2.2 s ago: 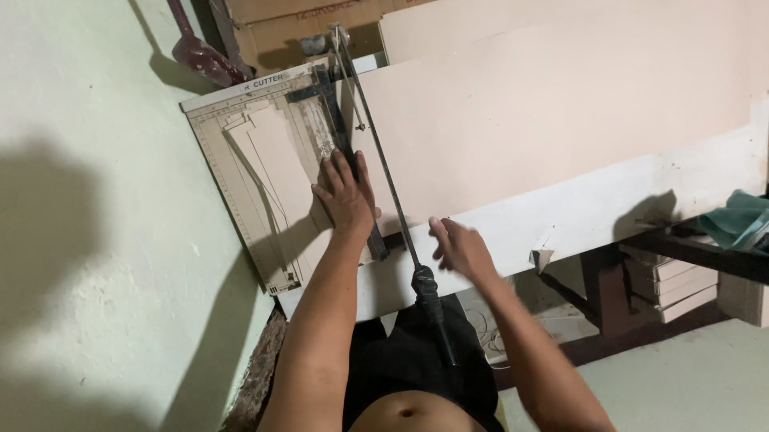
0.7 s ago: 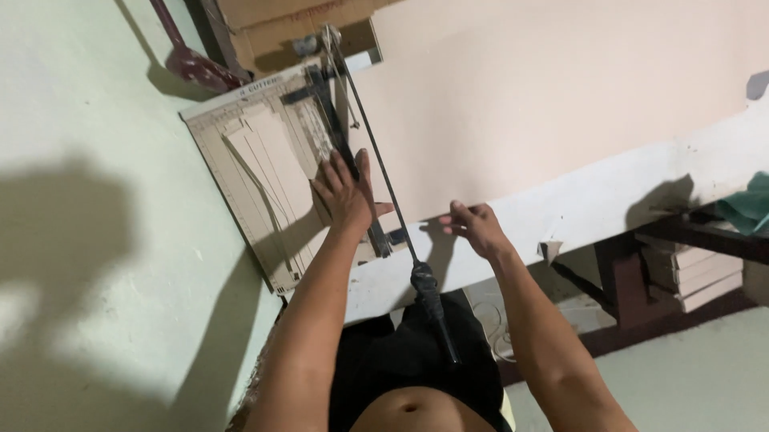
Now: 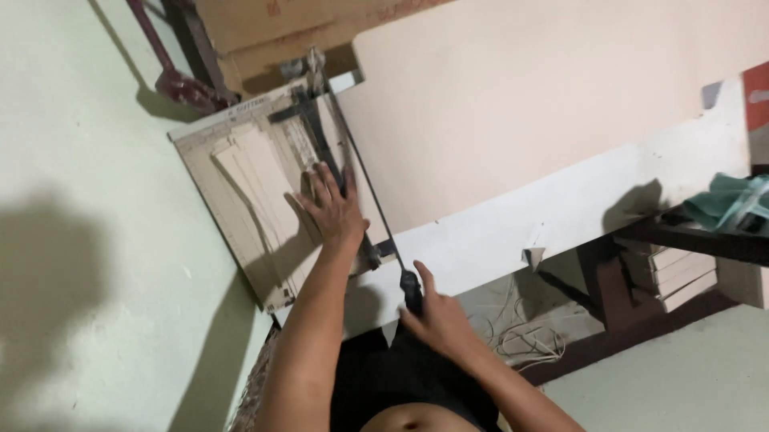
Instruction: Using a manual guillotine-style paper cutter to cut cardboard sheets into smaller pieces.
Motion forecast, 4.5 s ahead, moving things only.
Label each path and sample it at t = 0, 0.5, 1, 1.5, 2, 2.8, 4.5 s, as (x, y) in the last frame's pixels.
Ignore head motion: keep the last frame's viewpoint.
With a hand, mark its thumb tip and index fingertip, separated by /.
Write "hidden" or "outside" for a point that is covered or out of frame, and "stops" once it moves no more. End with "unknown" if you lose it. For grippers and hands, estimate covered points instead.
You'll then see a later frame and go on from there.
beige cardboard sheet: (525, 118) (536, 113) (503, 113) (535, 112) (517, 123) (528, 172) (508, 141)
narrow cardboard strip: (358, 180) (288, 190) (265, 190) (270, 193) (266, 198) (266, 198) hidden
left hand: (375, 220)/(346, 175) (350, 261)/(348, 268) (308, 266)/(315, 259) (295, 266)/(300, 255) (324, 273)/(323, 263) (331, 257)/(332, 249) (362, 213)/(373, 205)
right hand: (405, 309)/(419, 260) (409, 224)/(404, 222) (354, 182)/(358, 168) (445, 217)/(445, 213) (371, 252)/(369, 239) (449, 249)/(442, 257) (428, 263)/(419, 254)

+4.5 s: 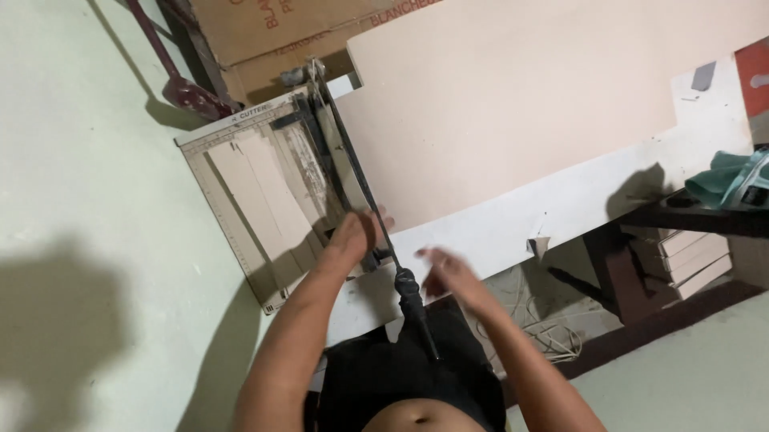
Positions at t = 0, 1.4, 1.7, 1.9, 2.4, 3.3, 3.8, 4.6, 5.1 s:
beige cardboard sheet: (511, 127) (511, 127) (511, 127) (511, 127) (485, 150) (488, 140) (499, 130) (476, 136) (476, 136)
narrow cardboard strip: (348, 172) (275, 195) (275, 195) (275, 195) (275, 195) (275, 195) hidden hidden hidden
narrow cardboard strip: hidden (355, 180) (348, 176) (337, 188) hidden hidden hidden hidden hidden
narrow cardboard strip: hidden hidden hidden hidden hidden (352, 182) (321, 194) (253, 188) (253, 188)
left hand: (366, 213)/(376, 205) (366, 230)/(342, 178) (358, 216)/(364, 202) (347, 248)/(352, 245) (346, 225)/(342, 195) (365, 230)/(340, 176) (367, 269)/(364, 274) (365, 231)/(340, 176) (369, 227)/(364, 191)
right hand: (430, 254)/(422, 248) (406, 297)/(407, 259) (412, 284)/(417, 253) (451, 215)/(463, 218) (431, 227)/(429, 236) (400, 303)/(406, 262) (449, 203)/(452, 214) (400, 244)/(408, 238) (392, 308)/(406, 263)

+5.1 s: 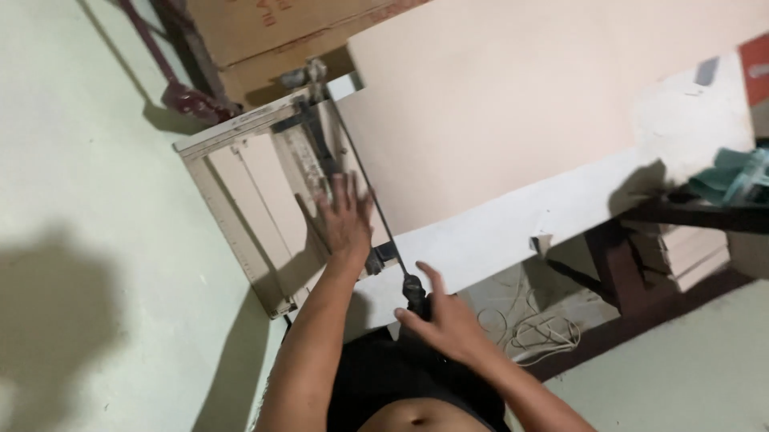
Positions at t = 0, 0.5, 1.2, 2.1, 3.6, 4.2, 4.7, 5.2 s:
beige cardboard sheet: (490, 132) (493, 140) (476, 136) (476, 136) (476, 136) (523, 149) (525, 141) (526, 135)
narrow cardboard strip: (354, 172) (282, 201) (280, 199) (280, 199) hidden hidden hidden hidden
narrow cardboard strip: hidden hidden hidden (339, 193) (279, 199) hidden hidden hidden
narrow cardboard strip: hidden hidden hidden hidden (353, 176) (275, 202) stops
left hand: (374, 227)/(368, 191) (320, 278)/(332, 268) (368, 233)/(344, 180) (387, 266)/(377, 265) (385, 243)/(387, 224) (317, 251)/(326, 228) (331, 268)/(325, 248) (360, 377)/(353, 365)
right hand: (402, 311)/(414, 264) (470, 207)/(471, 219) (429, 230)/(436, 236) (463, 204)/(460, 216) (426, 266)/(425, 248) (574, 221)/(573, 213) unknown

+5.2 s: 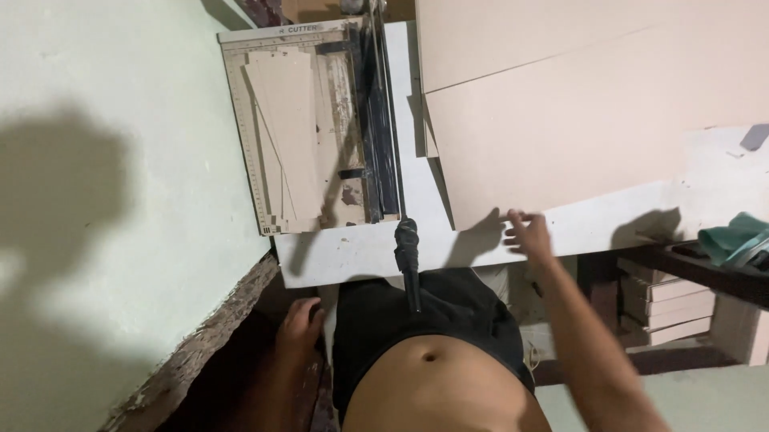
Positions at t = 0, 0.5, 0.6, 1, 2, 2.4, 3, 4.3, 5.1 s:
cutter blade arm with black handle: (396, 168) (396, 168) (396, 168) (396, 168) (396, 168) (392, 157) (389, 181) (395, 145) (398, 169)
beige cardboard sheet: (559, 132) (518, 149) (517, 151) (495, 136) (493, 113) stops
narrow cardboard strip: hidden hidden hidden hidden hidden (380, 111) (355, 130) (303, 106) hidden
narrow cardboard strip: hidden hidden hidden hidden hidden hidden hidden (384, 115) (297, 117)
left hand: (323, 309)/(320, 298) (341, 257)/(338, 246) (349, 245)/(346, 234) (358, 204)/(356, 194) (378, 173)/(374, 109) (380, 174)/(373, 111) (366, 207)/(363, 199) (379, 174)/(372, 111) (314, 183)/(321, 181)
right hand: (511, 206)/(524, 217) (455, 219)/(458, 229) (446, 216)/(446, 226) (436, 210)/(431, 222) (407, 192)/(406, 202) (396, 265)/(408, 224) (466, 187)/(473, 195) (403, 247)/(411, 212) (469, 171)/(476, 190)

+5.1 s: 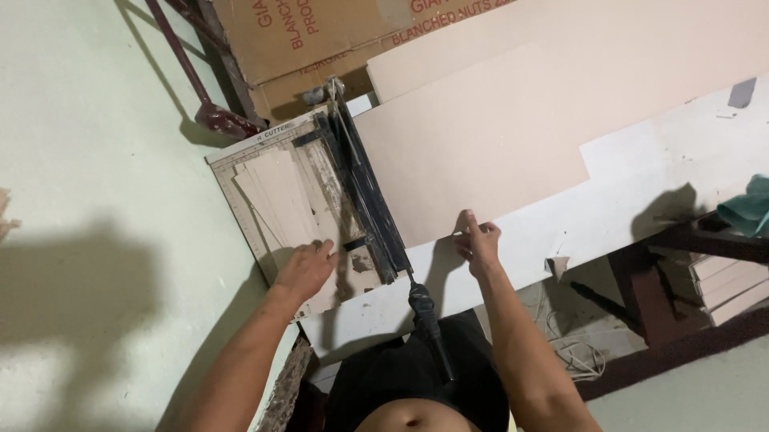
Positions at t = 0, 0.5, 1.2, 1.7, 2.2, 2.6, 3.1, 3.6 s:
cutter blade arm with black handle: (395, 240) (395, 240) (387, 217) (398, 233) (398, 233) (398, 233) (388, 203) (399, 235)
beige cardboard sheet: (471, 146) (455, 151) (444, 142) (444, 142) (458, 182) (438, 145) (450, 144) (450, 144)
narrow cardboard strip: hidden hidden hidden (366, 182) (293, 202) (287, 196) (287, 196) hidden
narrow cardboard strip: hidden hidden hidden hidden hidden hidden (369, 171) (347, 193)
left hand: (323, 265)/(329, 261) (362, 224)/(358, 200) (382, 233)/(355, 177) (390, 242)/(383, 215) (352, 250)/(352, 233) (386, 232)/(359, 177) (385, 230)/(358, 176) (367, 271)/(362, 278)
right hand: (466, 209)/(479, 222) (447, 225)/(444, 237) (377, 319)/(410, 253) (426, 286)/(429, 267) (461, 239)/(462, 252) (440, 216)/(441, 240) (423, 294)/(425, 267) (470, 206)/(483, 214)

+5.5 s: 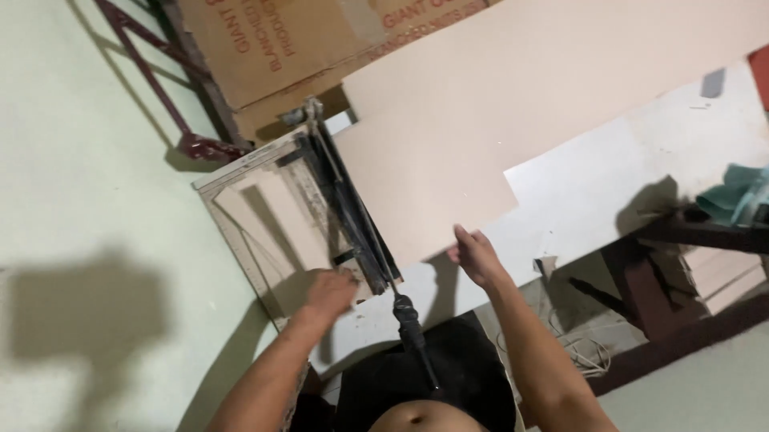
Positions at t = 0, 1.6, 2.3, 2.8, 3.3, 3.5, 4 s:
cutter blade arm with black handle: (381, 252) (381, 252) (381, 252) (375, 227) (384, 248) stops
beige cardboard sheet: (427, 174) (418, 180) (395, 176) (408, 173) (409, 177) (444, 180) (493, 169)
narrow cardboard strip: hidden (307, 216) (276, 219) (276, 219) hidden hidden hidden
narrow cardboard strip: hidden hidden hidden (356, 204) (310, 222) (288, 222) (293, 240)
left hand: (351, 291)/(351, 295) (354, 290)/(351, 290) (364, 244)/(338, 200) (375, 245)/(346, 197) (355, 285)/(354, 289) (338, 278)/(335, 274) (356, 317)/(351, 300)
right hand: (454, 229)/(458, 240) (446, 230)/(446, 241) (414, 241)/(420, 259) (409, 316)/(411, 277) (449, 223)/(459, 228) (510, 225)/(513, 225) (571, 97)/(577, 78)

